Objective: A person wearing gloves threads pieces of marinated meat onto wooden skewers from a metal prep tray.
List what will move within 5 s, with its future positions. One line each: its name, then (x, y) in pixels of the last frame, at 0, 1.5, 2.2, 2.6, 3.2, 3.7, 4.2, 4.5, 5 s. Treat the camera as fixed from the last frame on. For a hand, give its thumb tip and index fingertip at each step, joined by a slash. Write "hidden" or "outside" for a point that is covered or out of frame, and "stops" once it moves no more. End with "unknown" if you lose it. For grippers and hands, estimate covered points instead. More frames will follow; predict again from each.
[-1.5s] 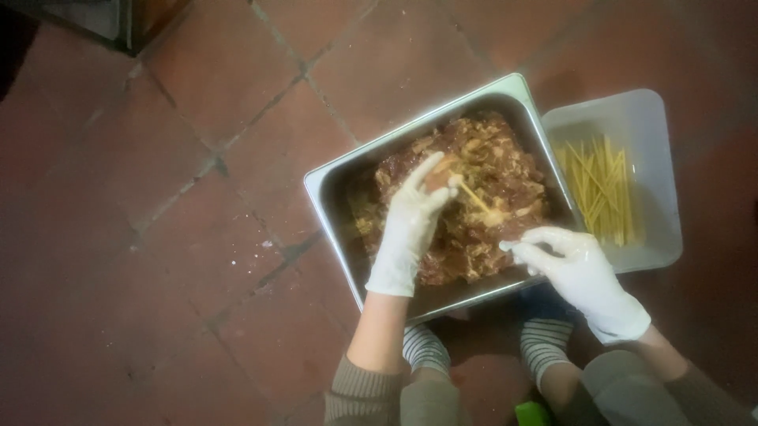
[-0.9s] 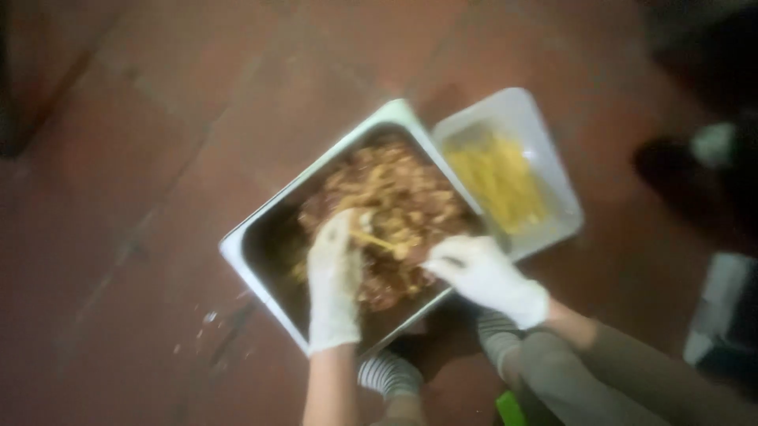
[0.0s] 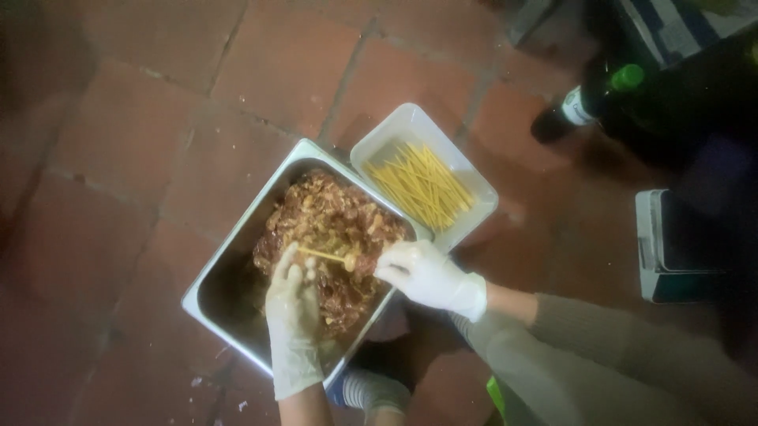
wooden skewer with meat: (347, 260) (474, 230) (473, 223) (477, 226) (490, 212) (475, 233) (478, 226) stops
pinkish marinated meat piece: (298, 258) (427, 185) (446, 193) (381, 178) (455, 230) (431, 187) (419, 194) (411, 193) (434, 199)
left hand: (311, 269)/(313, 278) (426, 194)/(426, 176) (427, 188)/(436, 174) (377, 185)/(369, 165) (474, 233)/(481, 220) (446, 192)/(432, 168) (425, 202)/(421, 173) (418, 195)/(416, 173) (428, 198)/(436, 187)
right hand: (379, 268)/(381, 277) (504, 263)/(500, 254) (496, 253)/(495, 244) (508, 258)/(505, 251) (514, 249)/(509, 261) (507, 261)/(500, 258) (511, 259)/(508, 252) (513, 259)/(509, 250) (498, 257)/(501, 274)

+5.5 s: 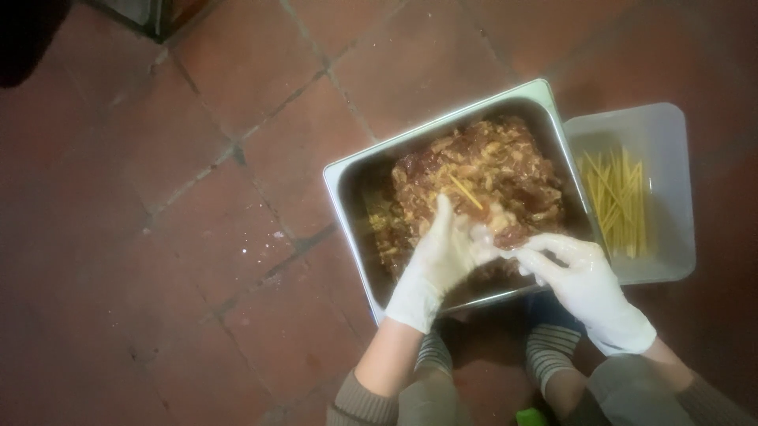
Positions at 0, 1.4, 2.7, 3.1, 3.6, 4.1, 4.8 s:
wooden skewer with meat: (491, 218) (486, 231) (466, 226) (475, 215) (475, 222) (483, 219) (480, 217)
pinkish marinated meat piece: (474, 211) (448, 196) (458, 217) (470, 205) (477, 220) (478, 214) (478, 213)
left hand: (440, 171)/(487, 201) (431, 190)/(437, 177) (478, 203)/(473, 195) (491, 220)/(480, 195) (465, 200)/(479, 193) (499, 220)/(492, 196) (504, 215)/(496, 197)
right hand: (518, 253)/(516, 255) (512, 260)/(509, 260) (488, 265)/(485, 256) (495, 259)/(495, 252) (495, 260)/(491, 263) (502, 261)/(500, 259) (503, 261)/(503, 263)

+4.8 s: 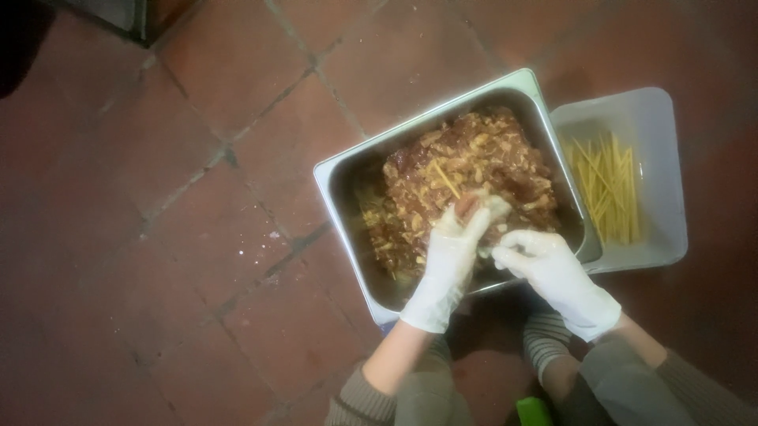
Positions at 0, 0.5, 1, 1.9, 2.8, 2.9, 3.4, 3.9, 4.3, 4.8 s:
wooden skewer with meat: (469, 211) (480, 214) (494, 200) (477, 220) stops
pinkish marinated meat piece: (467, 207) (473, 206) (494, 198) (474, 218) stops
dark red marinated meat piece: hidden hidden hidden (414, 167) (434, 176) (434, 175) (428, 194) (438, 206) (418, 194) (419, 189)
left hand: (492, 208)/(484, 191) (464, 192)/(485, 198) (425, 168)/(427, 156) (425, 174)/(427, 154) (450, 186)/(438, 159) (452, 188)/(439, 161) (417, 178)/(420, 164) (438, 188)/(442, 178) (408, 179)/(414, 164) (407, 177)/(414, 164)
right hand: (494, 254)/(495, 256) (498, 254)/(501, 259) (508, 243)/(534, 269) (511, 257)/(515, 268) (497, 257)/(502, 262) (496, 255)/(500, 261) (514, 254)/(527, 274) (518, 251)/(528, 267) (517, 259)/(521, 273) (511, 252)/(522, 269)

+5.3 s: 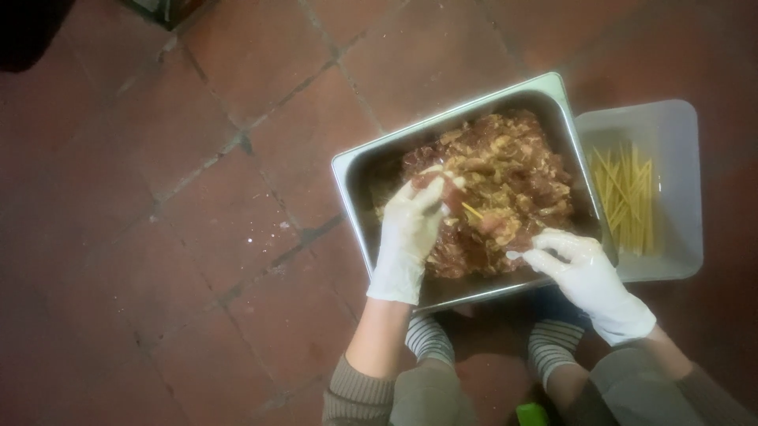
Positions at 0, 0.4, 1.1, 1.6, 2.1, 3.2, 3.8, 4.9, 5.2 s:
wooden skewer with meat: (493, 224) (488, 219) (495, 217) (490, 222) (482, 213) (534, 195) (500, 219) (495, 216) (497, 222)
dark red marinated meat piece: (442, 189) (465, 202) (472, 194) (472, 205) (480, 210) (529, 182) (485, 210) stops
left hand: (447, 179)/(446, 167) (475, 187)/(468, 177) (448, 191)/(466, 168) (467, 193)/(473, 179) (500, 212)/(494, 188) (467, 183)/(490, 160) (461, 180)/(462, 160) (457, 186)/(462, 165) (453, 188)/(459, 170)
right hand: (526, 254)/(524, 264) (519, 257)/(521, 255) (526, 253)/(530, 241) (519, 252)/(521, 251) (498, 251)/(504, 261) (541, 240)/(535, 248) (533, 260)/(532, 263) (527, 258)/(528, 253) (520, 261)/(519, 263)

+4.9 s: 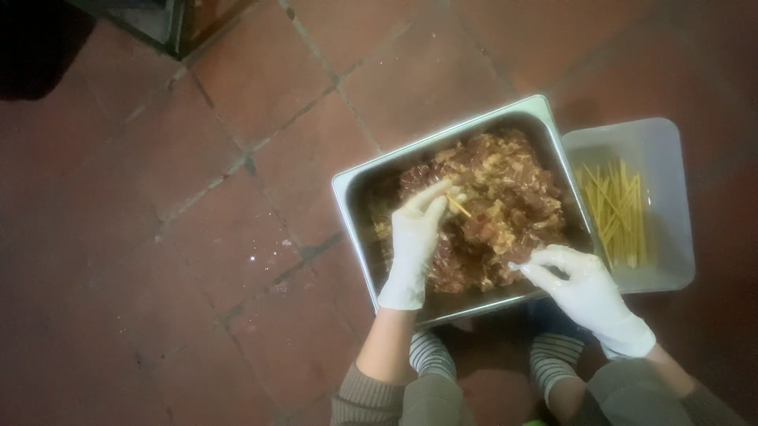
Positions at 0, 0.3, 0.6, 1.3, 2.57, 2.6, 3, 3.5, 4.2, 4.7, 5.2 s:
small fatty marinated meat piece: (451, 195) (455, 202) (458, 197) (442, 193) (439, 204) (438, 204) (437, 198) (445, 202) (441, 200) (453, 210) (462, 213)
left hand: (451, 202)/(456, 182) (448, 205)/(453, 188) (452, 202)/(454, 183) (437, 194)/(440, 176) (433, 211)/(437, 192) (432, 211)/(438, 193) (439, 204)/(439, 195) (438, 203)/(439, 194) (437, 211)/(444, 189) (447, 210)/(456, 197) (460, 206)/(462, 201)
right hand: (521, 271)/(522, 266) (515, 274)/(515, 277) (507, 270)/(511, 283) (515, 276)/(514, 278) (518, 277)/(520, 270) (518, 278)/(520, 270) (518, 275)/(520, 270) (516, 277)/(517, 271) (513, 276)/(515, 268) (516, 270)/(517, 270) (506, 272)/(504, 281)

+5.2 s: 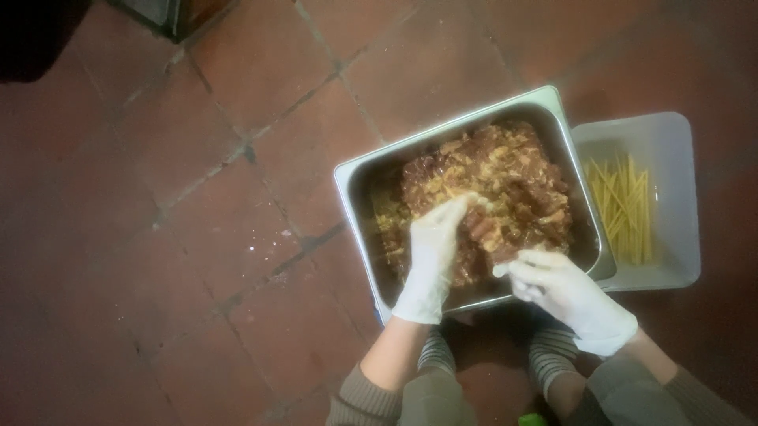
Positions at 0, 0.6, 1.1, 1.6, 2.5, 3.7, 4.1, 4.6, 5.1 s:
wooden skewer with meat: (487, 232) (484, 222) (480, 215) (498, 216) (513, 209) (490, 230) (489, 232) stops
brown marinated meat piece: hidden hidden hidden hidden (456, 203) (464, 202) (446, 196) (453, 199) (428, 195)
left hand: (465, 200)/(467, 194) (507, 230)/(496, 214) (499, 224)/(482, 193) (439, 210)/(438, 196) (454, 199)/(464, 200) (455, 207)/(469, 185) (430, 185)/(442, 170) (455, 203)/(460, 180) (445, 193)/(437, 176)
right hand: (510, 267)/(507, 277) (503, 263)/(508, 274) (506, 266)/(503, 266) (520, 260)/(516, 270) (532, 253)/(520, 256) (518, 268)/(521, 282) stops

